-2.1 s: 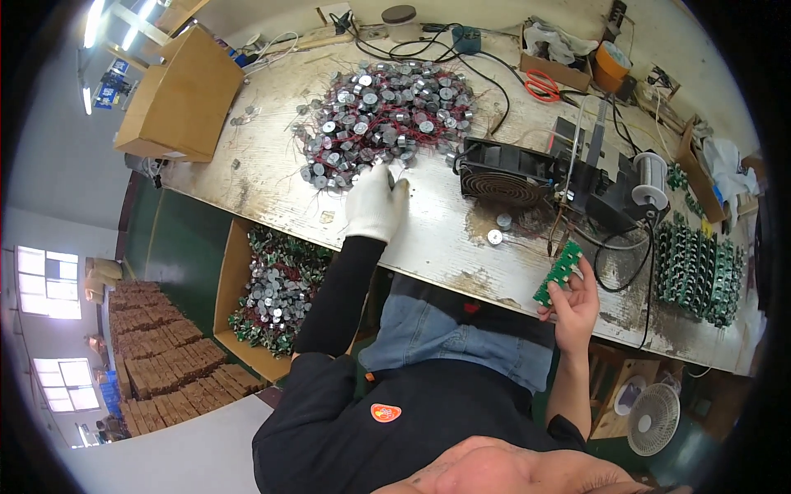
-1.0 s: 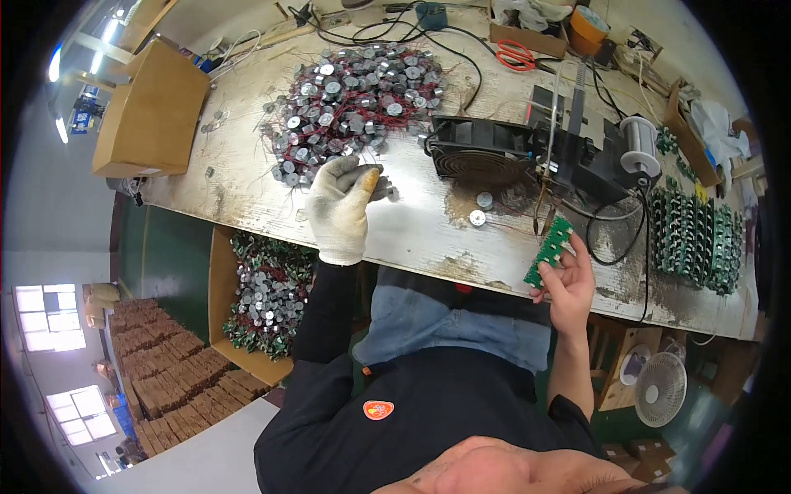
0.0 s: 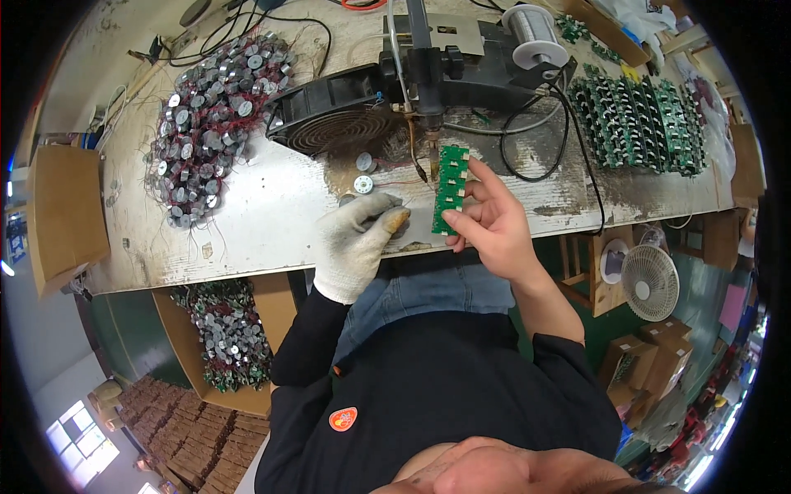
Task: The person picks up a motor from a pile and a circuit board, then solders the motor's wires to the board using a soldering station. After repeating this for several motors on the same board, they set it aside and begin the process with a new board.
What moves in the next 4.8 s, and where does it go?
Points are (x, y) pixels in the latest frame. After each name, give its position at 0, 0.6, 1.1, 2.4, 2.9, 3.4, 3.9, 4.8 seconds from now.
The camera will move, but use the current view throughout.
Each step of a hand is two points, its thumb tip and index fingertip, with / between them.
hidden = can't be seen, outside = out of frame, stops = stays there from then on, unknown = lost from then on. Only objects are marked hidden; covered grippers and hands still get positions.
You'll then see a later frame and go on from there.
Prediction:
left hand: (401, 214)/(399, 206) (416, 209)/(416, 210) (414, 200)/(415, 205) (416, 199)/(418, 205) (413, 201)/(414, 208) (417, 202)/(420, 201) (417, 194)/(422, 199) (412, 207)/(411, 204)
right hand: (451, 216)/(463, 159) (448, 221)/(460, 160) (448, 220)/(460, 166) (447, 220)/(457, 175) stops

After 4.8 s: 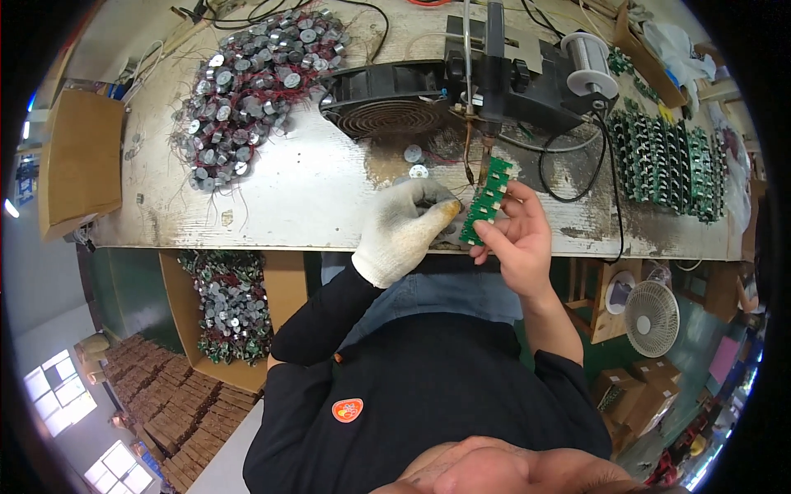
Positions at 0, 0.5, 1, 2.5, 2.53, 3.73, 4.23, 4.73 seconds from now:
green circuit board strip: (487, 201) (489, 199) (485, 203) (503, 179) (503, 178) (504, 183) (491, 186) (491, 186)
small silver wired motor: hidden hidden hidden (294, 121) (295, 122) (322, 175) (412, 207) hidden
left hand: (449, 206)/(447, 203) (462, 200)/(460, 204) (458, 203)/(457, 209) (306, 118)/(282, 125) (307, 122)/(284, 129) (326, 160)/(325, 150) (435, 200)/(430, 200) (453, 202)/(453, 209)
right hand: (482, 227)/(497, 184) (483, 228)/(500, 182) (479, 231)/(495, 187) (500, 199)/(516, 164) (500, 199)/(515, 165) (499, 206)/(515, 169) (486, 218)/(503, 173) (487, 220)/(503, 172)

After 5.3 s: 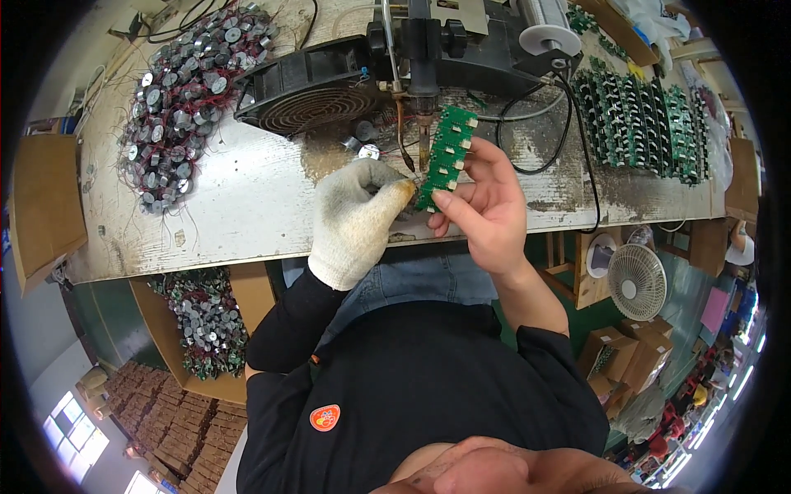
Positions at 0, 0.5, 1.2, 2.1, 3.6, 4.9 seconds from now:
green circuit board strip: (446, 158) (445, 164) (445, 164) (466, 147) (460, 148) hidden
small silver wired motor: hidden hidden hidden hidden (193, 190) (228, 199)
left hand: (402, 185)/(404, 191) (400, 191)/(402, 196) (405, 191)/(405, 198) (248, 152)/(232, 144) (213, 178)/(194, 172) (238, 186)/(225, 181)
right hand: (443, 198)/(459, 140) (441, 202)/(457, 145) (442, 205)/(458, 148) (462, 180)/(480, 136) (456, 180)/(473, 136) unknown

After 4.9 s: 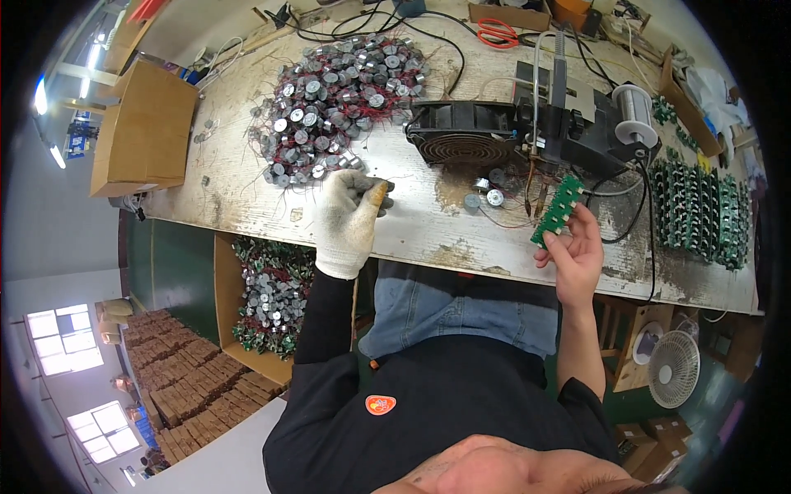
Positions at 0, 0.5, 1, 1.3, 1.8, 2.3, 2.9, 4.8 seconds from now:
small silver wired motor: (367, 195) (380, 195) (461, 233) (478, 241) (481, 238) hidden hidden hidden
left hand: (380, 187)/(367, 180) (392, 191)/(391, 176) (479, 232)/(483, 226) (501, 237)/(503, 241) (505, 239)/(503, 239) (505, 230)/(503, 230) (512, 230)/(508, 235) (508, 226)/(507, 236)

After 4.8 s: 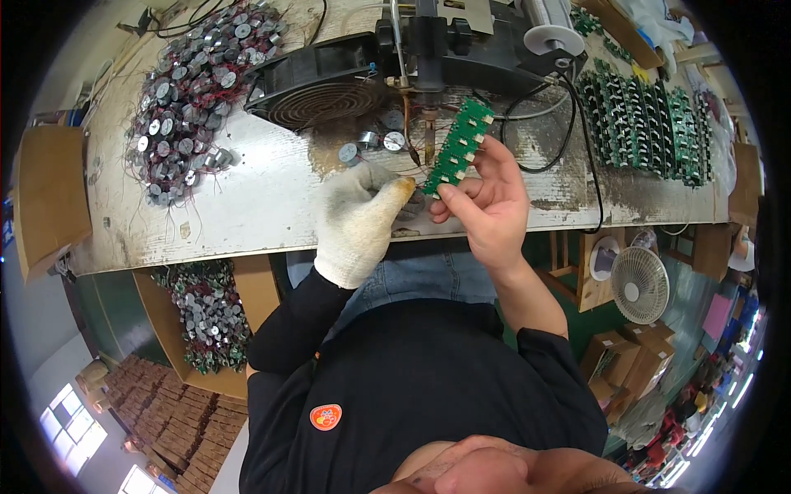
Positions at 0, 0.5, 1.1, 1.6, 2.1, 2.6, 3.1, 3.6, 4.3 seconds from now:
green circuit board strip: (457, 148) (465, 216) (337, 267) (228, 178) (234, 166) (216, 166) (216, 158) (190, 203) (134, 332)
small silver wired motor: (368, 140) (384, 153) hidden hidden hidden hidden hidden hidden hidden
small silver wired motor: (350, 153) (372, 175) hidden hidden hidden hidden hidden hidden hidden
left hand: (404, 180)/(407, 190) (409, 240)/(414, 220) (357, 292)/(339, 252) (228, 191)/(248, 165) (205, 191)/(217, 163) (193, 196)/(201, 171) (196, 186)/(198, 164) (234, 194)/(249, 157) (140, 317)/(145, 318)
right hand: (447, 189)/(471, 134) (459, 254)/(474, 196) (397, 260)/(386, 259) (271, 146)/(257, 171) (248, 152)/(245, 157) (215, 165)/(218, 162) (205, 160)/(217, 143) (194, 257)/(190, 187) (311, 286)/(310, 278)

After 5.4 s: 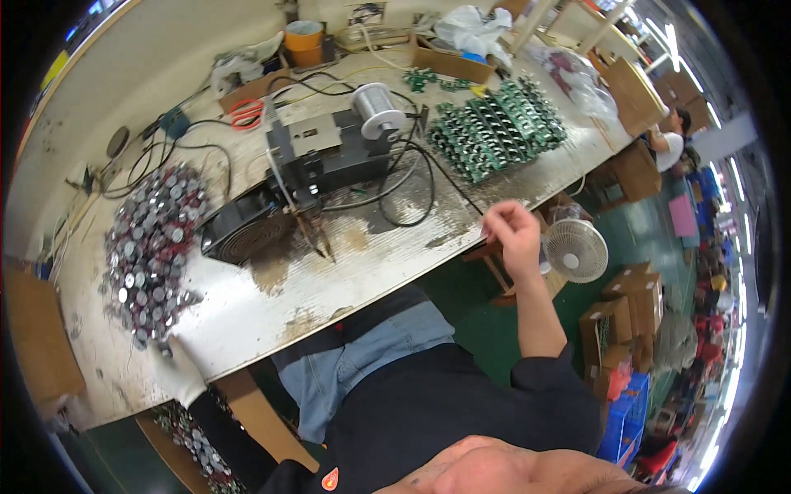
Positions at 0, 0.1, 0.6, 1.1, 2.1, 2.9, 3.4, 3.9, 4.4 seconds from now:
green circuit board strip: hidden hidden hidden (436, 242) (382, 289) (367, 295) stops
small silver wired motor: (164, 350) (165, 349) (193, 336) (258, 316) (303, 307) hidden hidden hidden hidden
left hand: (169, 340)/(162, 341) (172, 343)/(164, 342) (196, 327)/(192, 323) (262, 306)/(262, 297) (312, 292)/(319, 288) (335, 275)/(340, 281) (332, 268)/(340, 276) (335, 275)/(341, 282) (338, 276)/(339, 283)
right hand: (488, 216)/(490, 217) (512, 185)/(517, 181) (519, 142)/(522, 145) (464, 265)/(464, 261) (382, 282)/(374, 249) (370, 291)/(364, 256) (367, 288)/(362, 253) (368, 294)/(363, 259) (371, 293)/(363, 254)

